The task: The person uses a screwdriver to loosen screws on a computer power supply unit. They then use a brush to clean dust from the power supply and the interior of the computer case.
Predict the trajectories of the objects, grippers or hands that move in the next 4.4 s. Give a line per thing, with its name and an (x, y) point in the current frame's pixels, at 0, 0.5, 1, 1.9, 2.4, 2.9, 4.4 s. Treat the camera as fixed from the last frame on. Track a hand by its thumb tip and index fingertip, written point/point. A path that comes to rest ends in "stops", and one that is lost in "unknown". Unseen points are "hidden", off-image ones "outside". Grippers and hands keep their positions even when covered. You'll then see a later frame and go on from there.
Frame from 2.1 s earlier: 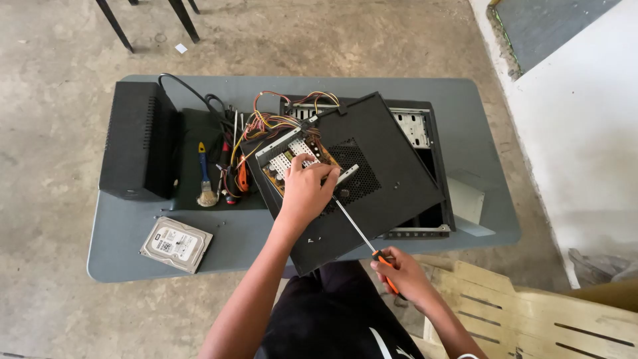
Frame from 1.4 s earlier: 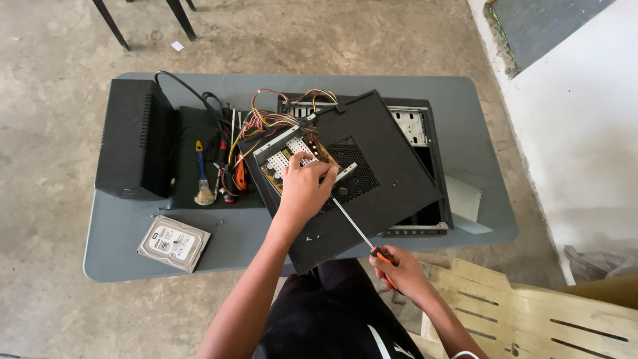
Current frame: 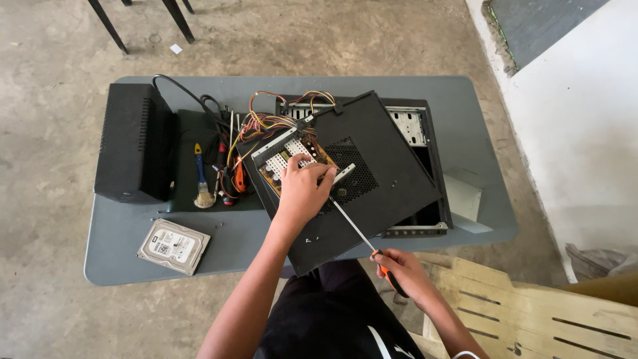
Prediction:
right hand: (376, 255)/(373, 269) (376, 253)/(368, 261) (377, 253)/(369, 261) (380, 248)/(370, 260) (379, 248)/(371, 260) (378, 249)/(371, 263) (379, 250)/(374, 249)

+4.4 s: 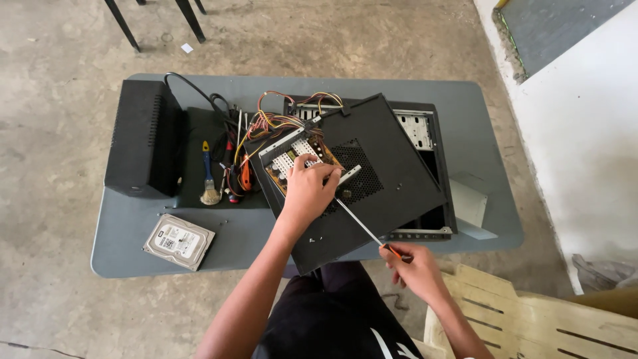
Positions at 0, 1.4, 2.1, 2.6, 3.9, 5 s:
orange and black screwdriver: (382, 244) (377, 234) (377, 238) (401, 209) (378, 182) (378, 182)
left hand: (337, 172)/(340, 175) (308, 191)/(307, 194) (312, 192)/(307, 198) (315, 190)/(315, 191) stops
right hand: (382, 252)/(378, 250) (380, 251)/(379, 247) (378, 250)/(378, 244) (394, 231)/(400, 209) (333, 199)/(339, 199) (344, 215)/(347, 216)

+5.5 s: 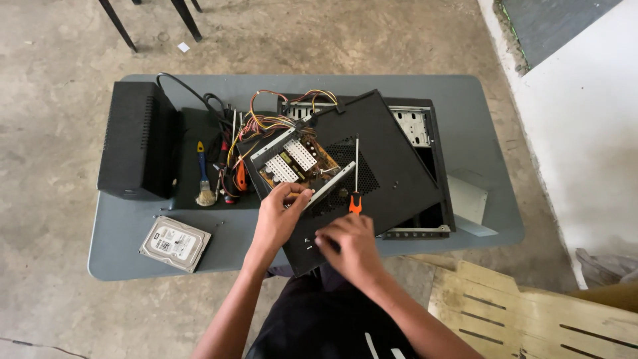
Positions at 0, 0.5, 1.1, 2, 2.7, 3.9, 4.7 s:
orange and black screwdriver: (356, 194) (362, 195) (372, 196) (375, 196) (362, 186) (360, 180) (360, 180)
blue and yellow paintbrush: (203, 175) (203, 175) (203, 175) (203, 175) (203, 175) (377, 231) (382, 203)
small black cooling fan: (316, 183) (314, 183) (332, 154) (349, 146) (341, 149) stops
left hand: (310, 192)/(308, 195) (304, 187)/(304, 187) (343, 175)/(325, 156) (340, 167)/(332, 139) (201, 227)/(191, 219) (343, 255)/(339, 240) (299, 204)/(313, 202)
right hand: (317, 241)/(319, 238) (348, 215)/(356, 203) (347, 215)/(356, 202) (350, 217)/(360, 201) (351, 209)/(368, 187) (362, 224)/(348, 230) (368, 201)/(362, 199)

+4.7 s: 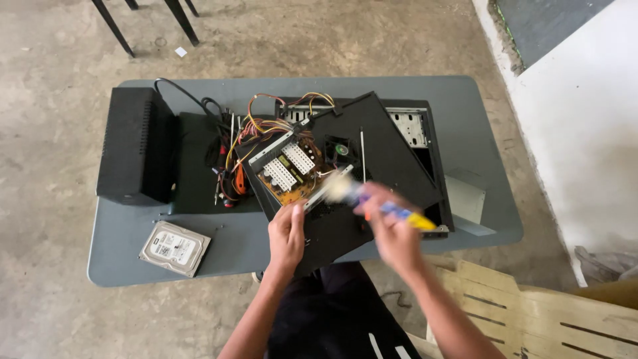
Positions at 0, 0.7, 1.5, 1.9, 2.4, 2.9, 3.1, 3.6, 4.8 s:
blue and yellow paintbrush: (379, 204) (358, 200) (332, 251) (344, 242) (334, 246) (372, 218) (338, 250) (374, 210) (418, 208)
small black cooling fan: (340, 151) (340, 151) (340, 151) (340, 151) (340, 151) (340, 151) (340, 151) (340, 151) (313, 149)
left hand: (298, 206)/(311, 204) (296, 206)/(310, 203) (293, 207)/(294, 232) (294, 206)/(308, 201) (295, 206)/(306, 201) (295, 208)/(307, 204) (290, 208)/(307, 205) (277, 216)/(306, 205) (311, 154)/(314, 125)
right hand: (366, 203)/(359, 200) (346, 204)/(339, 200) (325, 249)/(318, 237) (337, 240)/(331, 233) (322, 242)/(316, 234) (365, 211)/(360, 203) (327, 252)/(320, 245) (367, 203)/(363, 194) (415, 203)/(411, 195)

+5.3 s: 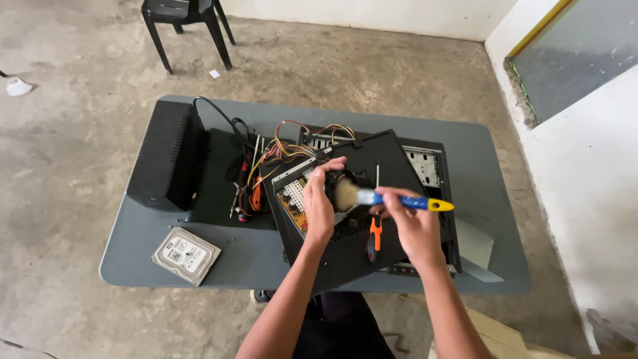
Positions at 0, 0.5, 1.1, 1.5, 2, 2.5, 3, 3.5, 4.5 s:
blue and yellow paintbrush: (393, 200) (395, 213) (383, 220) (391, 210) (393, 209) (395, 217) (406, 202) (403, 210) (409, 209)
small black cooling fan: (340, 186) (341, 188) (343, 186) (344, 189) (347, 187) stops
left hand: (319, 169)/(343, 167) (318, 171)/(345, 169) (315, 170)/(345, 167) (317, 170)/(346, 168) (317, 174)/(345, 160) (317, 178)/(340, 157) (326, 178)/(350, 161) stops
right hand: (383, 196)/(376, 191) (385, 214)/(379, 206) (371, 220)/(362, 216) (380, 208)/(372, 206) (384, 206)/(374, 203) (385, 213)/(376, 212) (396, 196)/(390, 194) (393, 206)/(387, 202) (400, 205)/(393, 198)

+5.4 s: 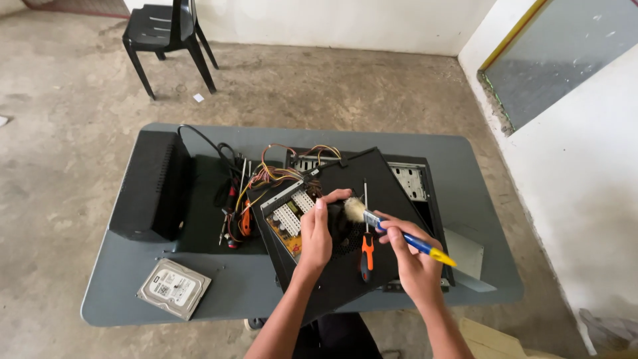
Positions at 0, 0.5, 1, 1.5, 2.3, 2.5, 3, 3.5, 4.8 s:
blue and yellow paintbrush: (399, 233) (391, 234) (388, 242) (381, 249) (384, 238) (381, 248) (386, 237) (385, 241) (408, 214)
left hand: (320, 199)/(349, 196) (319, 197)/(347, 192) (329, 199)/(349, 198) (329, 199)/(345, 199) (330, 200)/(346, 197) (324, 198)/(344, 197) (329, 201)/(346, 199) (326, 201)/(347, 200) (335, 210)/(342, 185)
right hand: (391, 231)/(379, 226) (381, 232)/(376, 225) (379, 235)/(370, 235) (370, 242)/(365, 240) (374, 235)/(367, 223) (368, 242)/(355, 238) (374, 229)/(369, 223) (375, 235)/(369, 230) (402, 213)/(394, 209)

